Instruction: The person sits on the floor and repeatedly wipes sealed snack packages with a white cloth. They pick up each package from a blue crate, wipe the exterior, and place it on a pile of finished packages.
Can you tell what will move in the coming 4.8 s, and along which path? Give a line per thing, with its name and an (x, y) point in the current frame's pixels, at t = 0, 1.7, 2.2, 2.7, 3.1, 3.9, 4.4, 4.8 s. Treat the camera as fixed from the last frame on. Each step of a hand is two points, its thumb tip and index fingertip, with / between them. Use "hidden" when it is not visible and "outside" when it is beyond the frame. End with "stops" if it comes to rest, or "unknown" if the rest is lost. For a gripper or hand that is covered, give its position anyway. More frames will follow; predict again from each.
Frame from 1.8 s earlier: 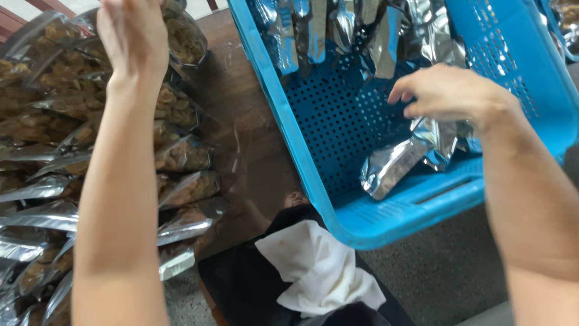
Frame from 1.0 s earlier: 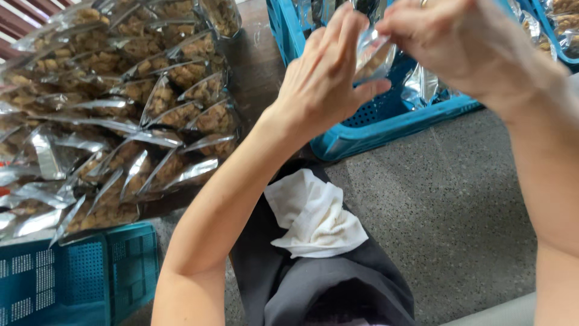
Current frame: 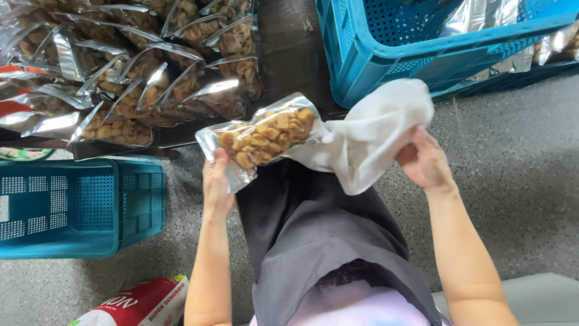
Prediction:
white cloth: (373, 134) (406, 145) (329, 136) (337, 144) (337, 130) (326, 139) (337, 132) (332, 150)
clear and silver snack pouch: (262, 139) (315, 148) (301, 161) (310, 157) (311, 155) (306, 174) (301, 168) (291, 154)
left hand: (218, 151)/(223, 137) (277, 151)/(285, 145) (282, 165)/(287, 162) (288, 167)/(286, 156) (283, 164)/(286, 157) (286, 183)/(289, 181) (289, 171)/(294, 168) (295, 167)/(293, 167)
right hand: (415, 131)/(395, 122) (449, 141)/(420, 134) (322, 141)/(322, 126) (318, 176)/(311, 155) (355, 129)/(352, 121) (330, 152)/(325, 140) (324, 167)/(320, 156) (316, 192)/(304, 169)

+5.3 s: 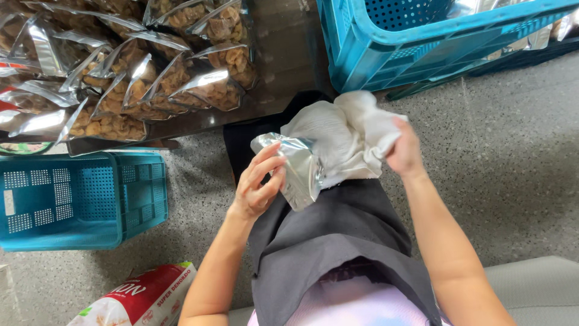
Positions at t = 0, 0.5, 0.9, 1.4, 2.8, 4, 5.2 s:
white cloth: (348, 136) (349, 150) (334, 127) (353, 155) (373, 152) (349, 129) (352, 134)
clear and silver snack pouch: (294, 168) (311, 168) (318, 165) (309, 161) (314, 160) stops
left hand: (287, 171)/(284, 173) (340, 135)/(342, 120) (323, 135)/(325, 128) (315, 126)/(315, 124) (332, 127)/(327, 120) (342, 135)/(333, 126) (343, 135)/(334, 125)
right hand: (395, 117)/(377, 115) (356, 170)/(356, 170) (332, 133)/(332, 133) (368, 173)/(373, 179) (410, 148)/(396, 143) (343, 141)/(346, 125) (352, 135)/(347, 124)

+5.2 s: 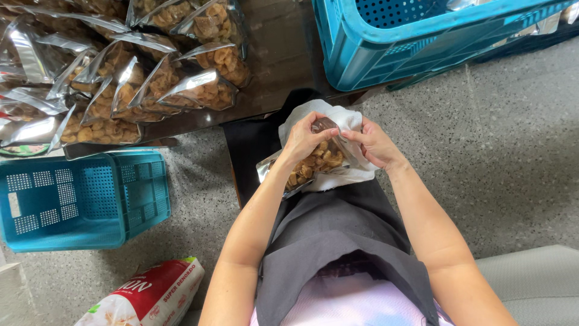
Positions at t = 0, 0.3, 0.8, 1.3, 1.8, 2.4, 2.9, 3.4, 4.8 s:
white cloth: (346, 131) (342, 125) (338, 122) (334, 119) (341, 124) (340, 124) (342, 128) (338, 134) (332, 159)
clear and silver snack pouch: (309, 159) (309, 159) (310, 161) (309, 163) (311, 159) (311, 160) (310, 159) (298, 173) outside
left hand: (336, 132)/(328, 122) (330, 132)/(328, 120) (327, 128)/(327, 118) (320, 123)/(323, 121) (321, 117)/(322, 119) (324, 121)/(326, 123) (318, 117)/(320, 121) (321, 150)/(325, 143) outside
right hand: (346, 132)/(341, 121) (343, 141)/(342, 132) (332, 135)/(340, 130) (326, 130)/(333, 124) (337, 141)/(344, 137) (338, 138)/(338, 130) (340, 146)/(338, 141) (346, 171)/(355, 167) (467, 8)/(492, 24)

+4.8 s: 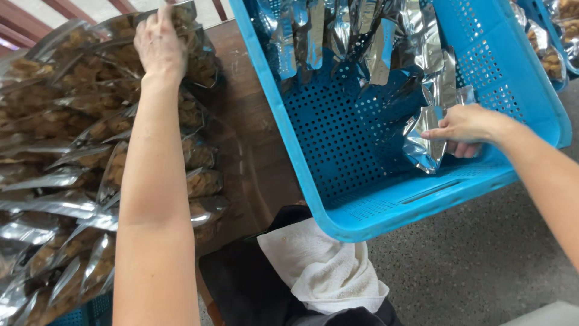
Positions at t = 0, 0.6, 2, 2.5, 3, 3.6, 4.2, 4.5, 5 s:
white cloth: (326, 267) (326, 267) (371, 282) (327, 241) (320, 252) (365, 244) (314, 260) (352, 250) (311, 288)
clear and silver snack pouch: (425, 139) (314, 203) (297, 267) (286, 275) (277, 277) (292, 271) (277, 323) (292, 316) (274, 305)
left hand: (176, 39)/(170, 10) (342, 296)/(265, 196) (262, 287)/(266, 268) (262, 289)/(263, 273) (269, 282)/(272, 274) (261, 292)/(262, 285) outside (271, 324)/outside (273, 312)/(273, 318)
right hand: (425, 134)/(450, 142) (308, 222)/(314, 209) (392, 324)/(370, 296) (314, 261)/(310, 254) (310, 323)/(296, 301) (424, 246)/(396, 227) (290, 308)/(279, 291) (367, 258)/(345, 249) outside

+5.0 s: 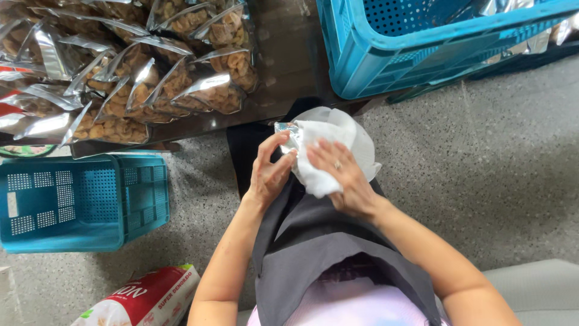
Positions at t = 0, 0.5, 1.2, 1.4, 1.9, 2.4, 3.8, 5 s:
white cloth: (329, 147) (336, 142) (337, 138) (336, 139) (377, 141) (349, 148) (343, 143) (368, 145)
clear and silver snack pouch: (295, 147) (296, 153) (306, 165) (303, 165) (305, 173) (310, 165) (314, 166) (316, 164)
left hand: (293, 156)/(294, 154) (286, 159)/(286, 159) (295, 169)/(295, 171) (289, 168)/(289, 172) (324, 164)/(333, 156) (329, 129)/(336, 127) (323, 128)/(327, 120) (343, 132)/(334, 122)
right hand: (320, 185)/(308, 156) (335, 166)/(326, 159) (321, 158)/(307, 146) (326, 149)/(319, 141) (414, 124)/(388, 120) (354, 164)/(350, 158) (337, 135)/(338, 133) (388, 128)/(372, 129)

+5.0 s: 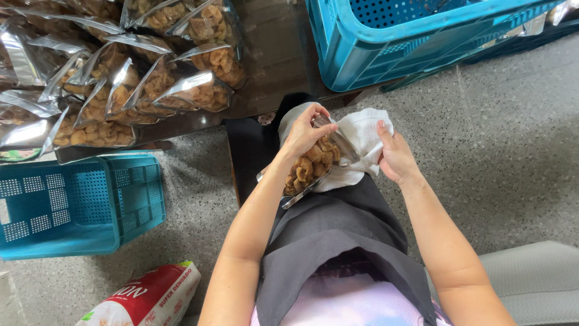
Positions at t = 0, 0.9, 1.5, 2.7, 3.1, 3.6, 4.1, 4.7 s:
white cloth: (362, 140) (340, 150) (341, 155) (343, 141) (340, 143) (340, 156) (340, 152) (343, 147)
left hand: (336, 127)/(326, 118) (334, 125)/(329, 119) (335, 125)/(328, 118) (330, 124)/(328, 114) (331, 121)/(329, 116) (319, 121)/(321, 121) (326, 126)/(326, 126) (326, 120)/(326, 122)
right hand: (381, 122)/(366, 123) (337, 134)/(341, 127) (339, 130)/(337, 128) (336, 136)/(341, 123) (341, 142)/(340, 126) (329, 134)/(339, 128) (330, 132)/(331, 130) (330, 138)/(331, 134)

